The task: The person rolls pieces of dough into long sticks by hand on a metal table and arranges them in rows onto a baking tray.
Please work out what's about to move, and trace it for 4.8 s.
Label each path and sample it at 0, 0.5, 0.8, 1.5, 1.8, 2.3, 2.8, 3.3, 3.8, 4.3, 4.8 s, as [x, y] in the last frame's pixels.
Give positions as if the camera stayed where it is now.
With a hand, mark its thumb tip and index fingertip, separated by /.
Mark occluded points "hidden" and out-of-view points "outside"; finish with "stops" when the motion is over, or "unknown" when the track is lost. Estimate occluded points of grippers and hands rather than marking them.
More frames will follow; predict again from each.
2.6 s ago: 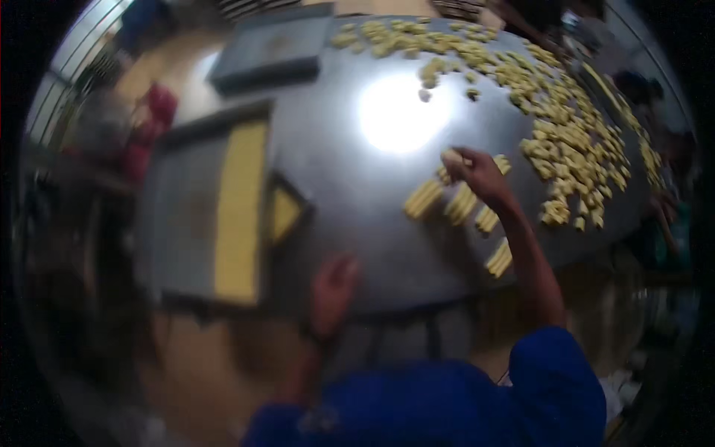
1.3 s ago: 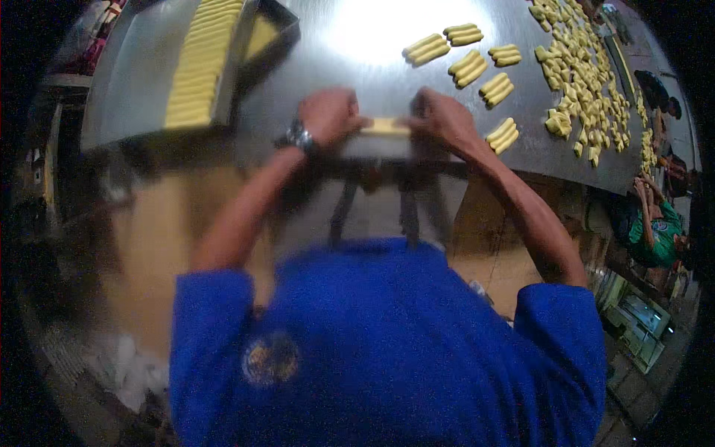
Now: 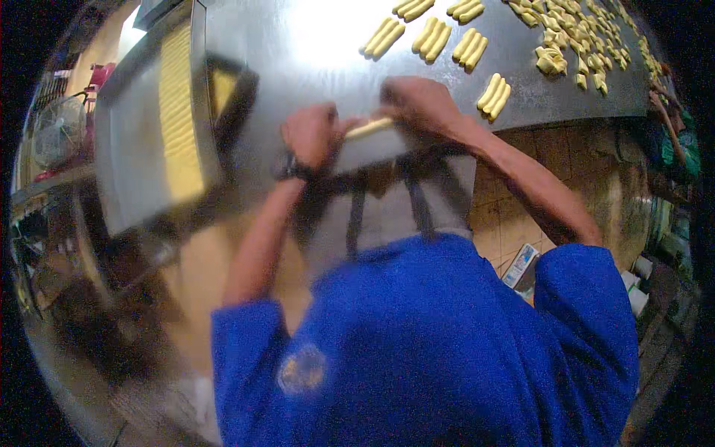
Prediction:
yellow dough piece: outside outside outside outside outside outside outside [331, 13] [297, 54] [329, 36] [334, 35]
left hand: [368, 124]/[330, 127] [361, 121]/[323, 124] [351, 122]/[317, 126] [306, 141]/[300, 139] [306, 139]/[299, 143] [313, 141]/[307, 146] [318, 144]/[308, 144] [307, 64]/[314, 62] [310, 50]/[317, 46] [327, 36]/[302, 42] [322, 40]/[298, 47]
right hand: [380, 113]/[393, 98] [373, 114]/[388, 93] [372, 114]/[390, 95] [567, 84]/[562, 81] [579, 93]/[574, 102] outside outside [337, 32]/[339, 22] [322, 47]/[320, 56] [343, 33]/[360, 13] [346, 32]/[358, 21]

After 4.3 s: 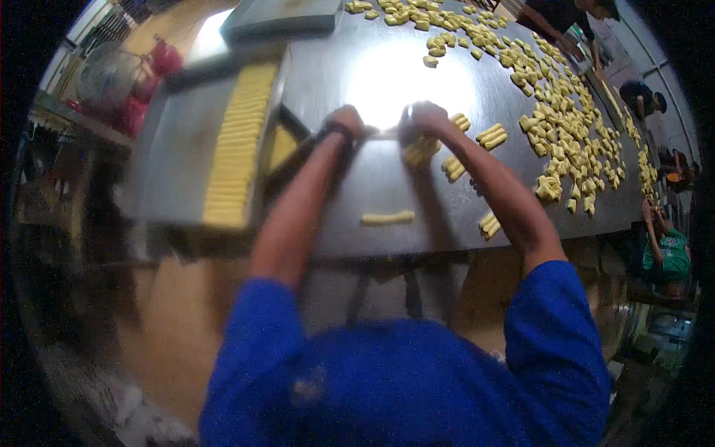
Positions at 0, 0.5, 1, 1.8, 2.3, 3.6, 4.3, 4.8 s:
yellow dough piece: [383, 133] [386, 134] [387, 132] [386, 128] [383, 126] [390, 147] [387, 209] [386, 211]
left hand: [378, 131]/[356, 127] [374, 132]/[352, 130] [384, 130]/[351, 125] [384, 123]/[348, 123] [379, 126]/[347, 123] [366, 148]/[369, 133] [371, 220]/[374, 204] [377, 232]/[371, 196]
right hand: [392, 132]/[410, 118] [395, 133]/[406, 125] [391, 127]/[405, 121] [389, 124]/[402, 119] [386, 122]/[400, 117] [413, 145]/[411, 138] [412, 212]/[406, 201] [409, 214]/[403, 193]

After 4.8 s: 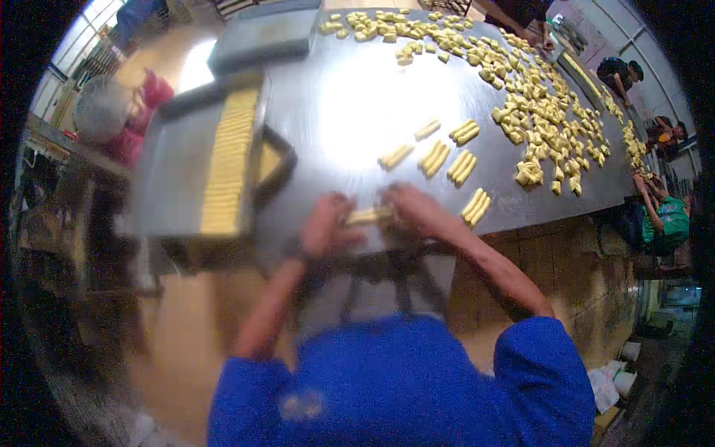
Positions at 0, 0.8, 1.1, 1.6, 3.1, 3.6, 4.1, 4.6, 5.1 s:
yellow dough piece: [403, 61] [401, 72] [352, 108] [352, 132] [376, 131] [377, 126] [377, 124] stops
left hand: [362, 234]/[353, 201] [336, 244]/[317, 224] [321, 168]/[318, 160] [352, 139]/[357, 139] [378, 132]/[351, 127] [377, 128]/[351, 123] [378, 122]/[352, 119] [374, 123]/[353, 123] [364, 123]/[366, 119]
right hand: [390, 214]/[382, 194] [394, 70]/[406, 73] [350, 118]/[350, 110] [360, 130]/[357, 128] [386, 122]/[397, 117] [386, 118]/[398, 115] [389, 113]/[398, 111] [388, 111]/[400, 109] [391, 116]/[390, 112]

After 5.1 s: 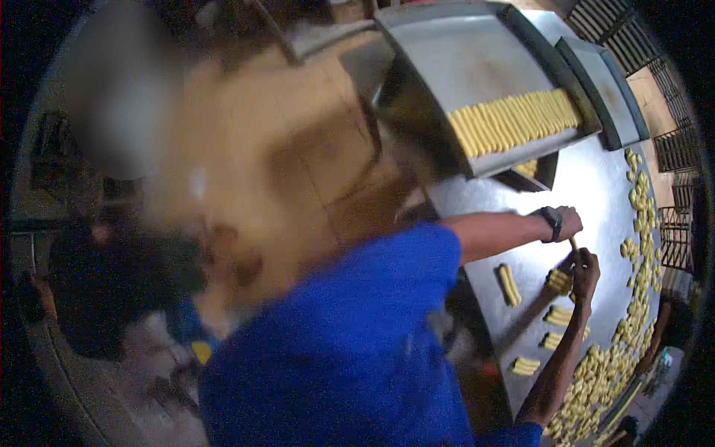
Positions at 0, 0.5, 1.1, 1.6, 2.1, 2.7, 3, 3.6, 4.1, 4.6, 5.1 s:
yellow dough piece: [574, 246] [597, 284] [622, 283] [630, 303] [573, 301] [534, 293] [533, 292] [514, 269] [506, 272] [508, 282] [511, 270]
left hand: [566, 231]/[569, 231] [586, 270]/[592, 268] [616, 259]/[619, 253] [639, 267]/[636, 264] [568, 285]/[574, 280] [527, 285]/[532, 278] [528, 281]/[534, 272] [510, 257]/[517, 252] [486, 267]/[509, 262] [495, 286]/[510, 273] [401, 139]/[403, 120]
right hand: [578, 256]/[580, 252] [602, 305]/[606, 290] [634, 315]/[639, 300] [639, 331]/[644, 316] [577, 324]/[580, 326] [539, 317]/[543, 318] [540, 317]/[544, 314] [525, 293]/[529, 288] [511, 306]/[517, 289] [501, 301]/[518, 286] [519, 288]/[525, 281]

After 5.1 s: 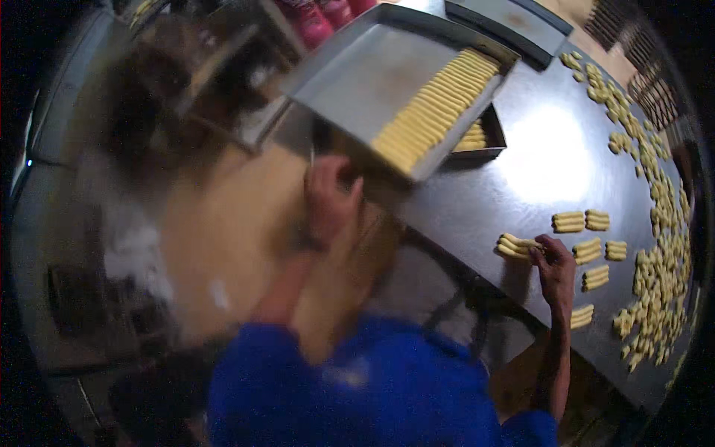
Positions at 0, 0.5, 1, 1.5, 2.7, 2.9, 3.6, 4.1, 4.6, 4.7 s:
yellow dough piece: [515, 253] [548, 261] [554, 273] [504, 195] [351, 193] [351, 191] stops
yellow dough piece: [516, 246] [549, 255] [555, 266] [503, 182] [352, 185] stops
yellow dough piece: [520, 239] [551, 248] [557, 261] [509, 173] [354, 180] [354, 179] stops
large metal baking tray with dough sticks: [400, 89] [422, 109] [430, 127] [401, 131] [401, 131] [401, 131] [423, 128] [418, 120] stops
left hand: [354, 181]/[346, 163] [412, 218]/[409, 214] [433, 207]/[441, 190] [482, 210]/[481, 167] [333, 186]/[335, 179] [331, 182]/[336, 173] [318, 183]/[328, 170] [344, 180]/[350, 160] [403, 214]/[415, 192] [422, 227]/[434, 206]
right hand: [534, 251]/[537, 241] [561, 262]/[567, 246] [567, 275]/[573, 259] [542, 193]/[548, 166] [382, 184]/[384, 178] [389, 179]/[382, 166] [573, 236]/[569, 219] [572, 222]/[573, 216] [577, 211]/[581, 211] [580, 211]/[582, 212]

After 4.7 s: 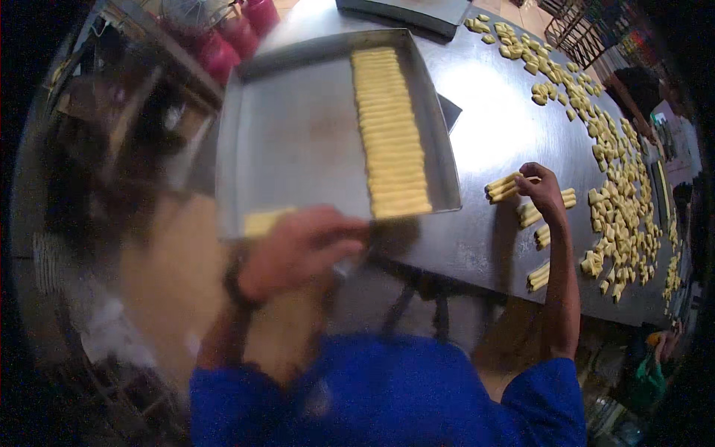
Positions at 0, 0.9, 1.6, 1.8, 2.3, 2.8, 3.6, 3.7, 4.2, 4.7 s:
bunch of three dough sticks: [504, 187] [278, 182] [277, 201] [267, 200] [258, 210] [258, 203] [282, 198] [282, 197] [268, 199] [268, 199]
left hand: [351, 252]/[358, 227] [256, 193]/[256, 174] [257, 204]/[259, 191] [245, 197]/[242, 186] [249, 224]/[246, 231] [238, 216]/[240, 204] [277, 189]/[282, 182] [278, 188]/[285, 183] [231, 227]/[228, 213] [245, 221]/[244, 216]
right hand: [517, 176]/[519, 175] [290, 172]/[292, 159] [298, 192]/[295, 183] [303, 188]/[295, 177] [281, 207]/[256, 197] [280, 196]/[245, 186] [305, 192]/[305, 186] [300, 199]/[303, 195] [358, 227]/[346, 206] [553, 174]/[555, 169]

